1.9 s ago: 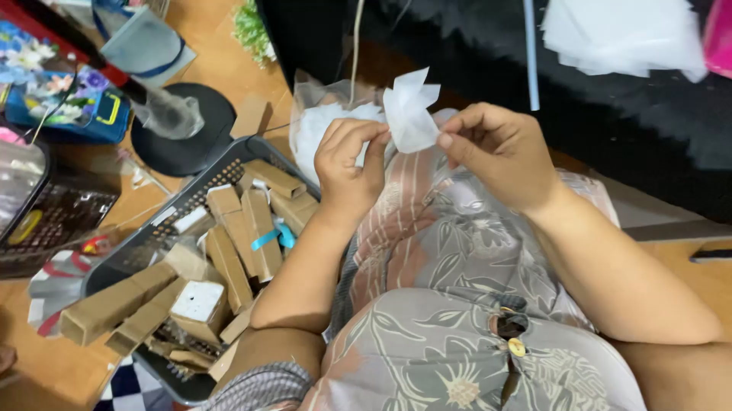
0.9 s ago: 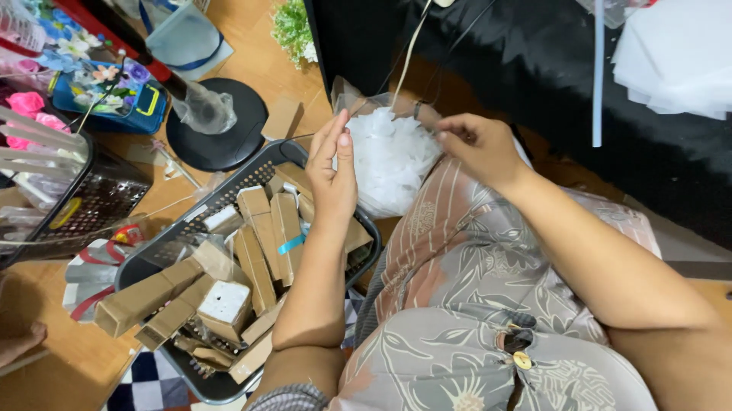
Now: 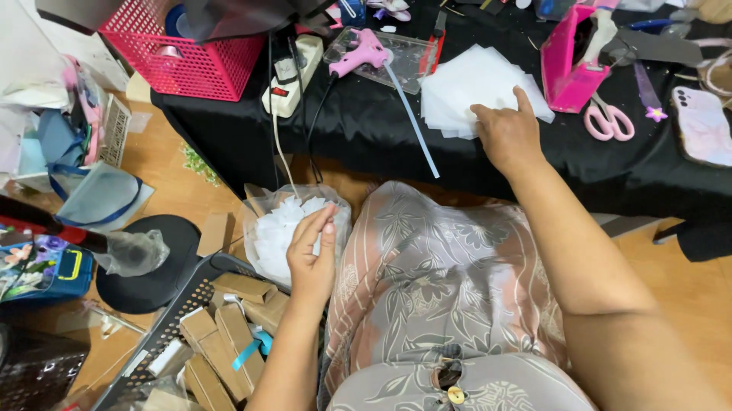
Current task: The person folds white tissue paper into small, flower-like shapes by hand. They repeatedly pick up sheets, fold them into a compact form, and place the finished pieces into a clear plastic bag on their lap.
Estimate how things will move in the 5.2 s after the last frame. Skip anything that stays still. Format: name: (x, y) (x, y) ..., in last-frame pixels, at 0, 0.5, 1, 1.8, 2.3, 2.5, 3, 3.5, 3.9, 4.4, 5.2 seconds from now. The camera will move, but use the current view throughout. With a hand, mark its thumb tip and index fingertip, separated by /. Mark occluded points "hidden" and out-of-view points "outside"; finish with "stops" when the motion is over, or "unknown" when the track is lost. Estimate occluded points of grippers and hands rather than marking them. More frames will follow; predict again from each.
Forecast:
white tissue paper piece: (478, 89) (466, 170) (492, 227) (500, 211) (500, 210) (512, 208) (524, 201) (537, 202) (526, 212) (520, 210) (536, 215)
left hand: (330, 225)/(331, 204) (395, 202)/(439, 189) (405, 209)/(492, 190) (477, 212)/(479, 181) (485, 220)/(484, 180) (497, 229)/(478, 180) (500, 225)/(512, 221) (515, 226)/(516, 213) (518, 230)/(501, 203) (518, 234)/(487, 197) (523, 234)/(515, 231)
right hand: (483, 123)/(476, 110) (471, 197)/(472, 194) (504, 241)/(521, 211) (595, 248)/(588, 174) (500, 234)/(493, 224) (510, 228)/(509, 216) (515, 225)/(521, 214) (530, 220)/(542, 210) (526, 238)/(541, 235) (525, 235)/(522, 228) (528, 234)/(531, 228)

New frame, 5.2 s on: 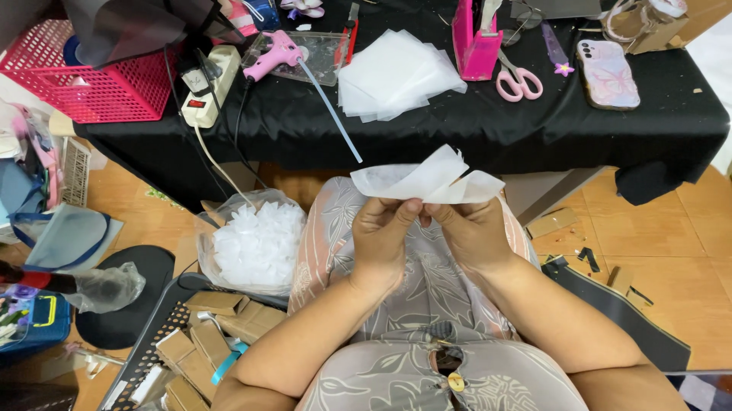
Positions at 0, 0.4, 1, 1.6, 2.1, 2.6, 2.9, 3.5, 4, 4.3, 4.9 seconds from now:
white tissue paper piece: (428, 180) (424, 194) (417, 193) (426, 201) (421, 224) (393, 178) (399, 187) (407, 231) (398, 191) (405, 195) (406, 192)
left hand: (418, 201)/(413, 199) (430, 205)/(423, 204) (417, 205)/(412, 199) (422, 225)/(417, 205) (432, 246)/(424, 234) (417, 192)/(404, 176) (423, 198)/(409, 177) (434, 233)/(438, 217) (425, 200)/(425, 187) (432, 206)/(422, 194) (428, 211)/(417, 195)
right hand: (424, 199)/(427, 193) (427, 197)/(431, 197) (429, 207)/(431, 210) (420, 217)/(443, 190) (423, 239)/(425, 182) (421, 197)/(423, 197) (430, 196)/(430, 198) (434, 227)/(435, 228) (424, 201)/(429, 201) (435, 196)/(436, 204) (434, 205)/(440, 204)

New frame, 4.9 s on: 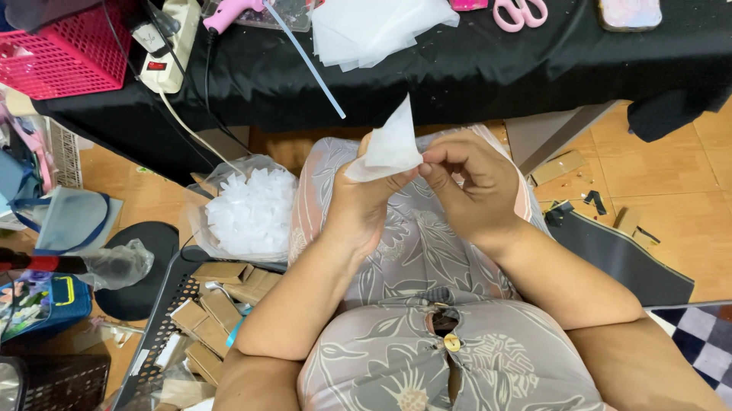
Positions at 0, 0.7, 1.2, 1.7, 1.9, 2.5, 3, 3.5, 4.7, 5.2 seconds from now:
white tissue paper piece: (390, 146) (425, 198) (423, 220) (410, 199) (413, 207) (433, 196) (372, 141) (389, 139) (312, 174) (302, 183)
left hand: (417, 166)/(404, 148) (429, 209)/(431, 197) (431, 215)/(429, 211) (423, 195)/(414, 192) (417, 199)/(414, 199) (404, 176)/(411, 188) (408, 176)/(398, 163) (411, 170)/(399, 144) (345, 179)/(325, 163) (335, 190)/(324, 182)
right hand: (421, 159)/(427, 158) (429, 210)/(423, 194) (438, 216)/(426, 190) (459, 175)/(446, 159) (436, 172)/(439, 176) (441, 172)/(446, 170) (408, 184)/(415, 171) (417, 156)/(424, 161) outside outside

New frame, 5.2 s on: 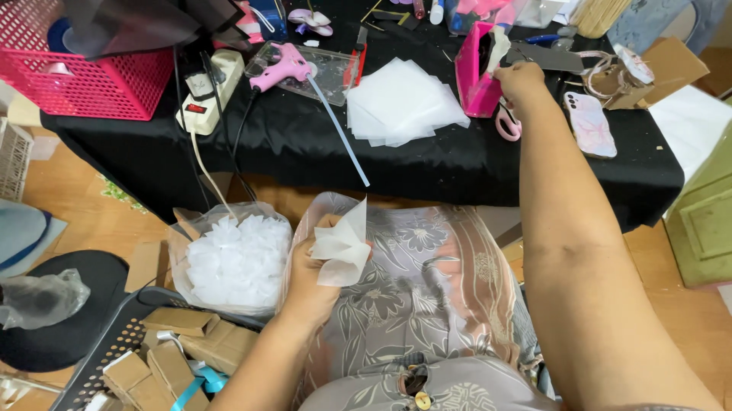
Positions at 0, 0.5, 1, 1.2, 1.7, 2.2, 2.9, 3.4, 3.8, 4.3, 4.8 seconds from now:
white tissue paper piece: (342, 244) (349, 244) (352, 242) (351, 241) (347, 238) (343, 240) (342, 238) (335, 214) (397, 212) (443, 224) (471, 232)
pink tape dispenser: (480, 71) (477, 72) (475, 64) (474, 64) (469, 66) (465, 73) (466, 70) (507, 120) stops
left hand: (372, 256)/(364, 247) (377, 256)/(367, 242) (380, 252)/(370, 240) (379, 254)/(375, 245) (374, 252)/(369, 242) (371, 253)/(367, 241) (369, 252)/(364, 240) (367, 230)/(353, 213) (420, 246)/(411, 229) (454, 251)/(444, 249) (460, 256)/(456, 242)
right hand: (495, 69)/(501, 81) (512, 73)/(511, 75) (508, 77)/(508, 83) (502, 82)/(502, 85) (504, 78)/(499, 83) (507, 76)/(502, 82) (506, 75)/(501, 81) (464, 81)/(469, 94) (447, 276)/(445, 280) (468, 251)/(466, 246) (459, 247)/(474, 254)

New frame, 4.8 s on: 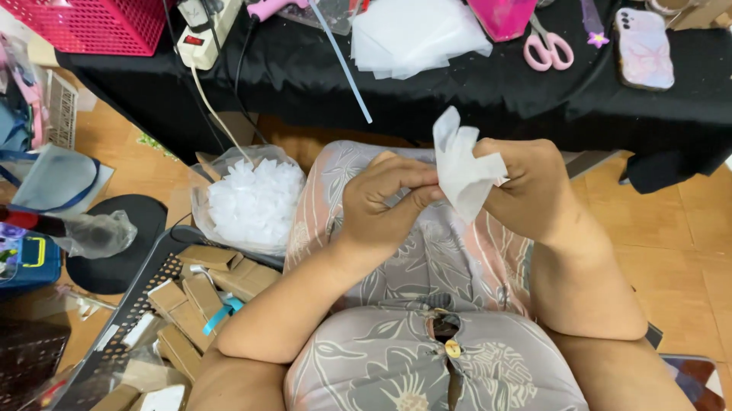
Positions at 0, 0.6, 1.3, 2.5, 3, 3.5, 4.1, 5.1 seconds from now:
white tissue paper piece: (464, 166) (439, 185) (443, 161) (439, 197) (432, 162) (432, 139) (430, 160) (442, 177)
left hand: (449, 190)/(445, 175) (442, 189)/(443, 182) (437, 194)/(435, 185) (429, 191)/(408, 177) (426, 181)/(421, 180) (428, 172)/(423, 174) (415, 174)/(416, 175) (419, 193)/(425, 185)
right hand: (452, 183)/(468, 190) (449, 192)/(453, 192) (432, 187)/(439, 172) (430, 205)/(448, 200) (438, 176)/(448, 177) (430, 170)/(438, 169) (429, 173)/(437, 144) (429, 185)/(447, 179)

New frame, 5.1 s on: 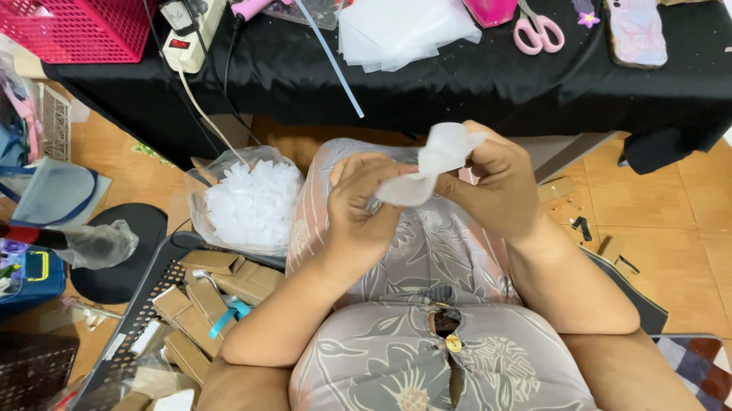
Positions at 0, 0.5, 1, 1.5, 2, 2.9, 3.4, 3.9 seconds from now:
white tissue paper piece: (430, 166) (450, 152) (455, 174) (405, 169) (399, 189) (299, 180) hidden hidden
white tissue paper sheet: hidden hidden hidden hidden hidden hidden (353, 32) (405, 14)
left hand: (408, 183)/(413, 175) (455, 235)/(445, 189) (445, 222)/(446, 202) (409, 192)/(415, 175) (389, 194)/(408, 182) (222, 233)/(174, 205) (228, 237)/(190, 209) (279, 231)/(248, 194)
right hand: (418, 175)/(436, 167) (418, 189)/(471, 96) (427, 222)/(476, 96) (417, 235)/(466, 138) (417, 234)/(452, 179) (307, 180)/(306, 172) (291, 171)/(277, 154) (432, 53)/(410, 31)

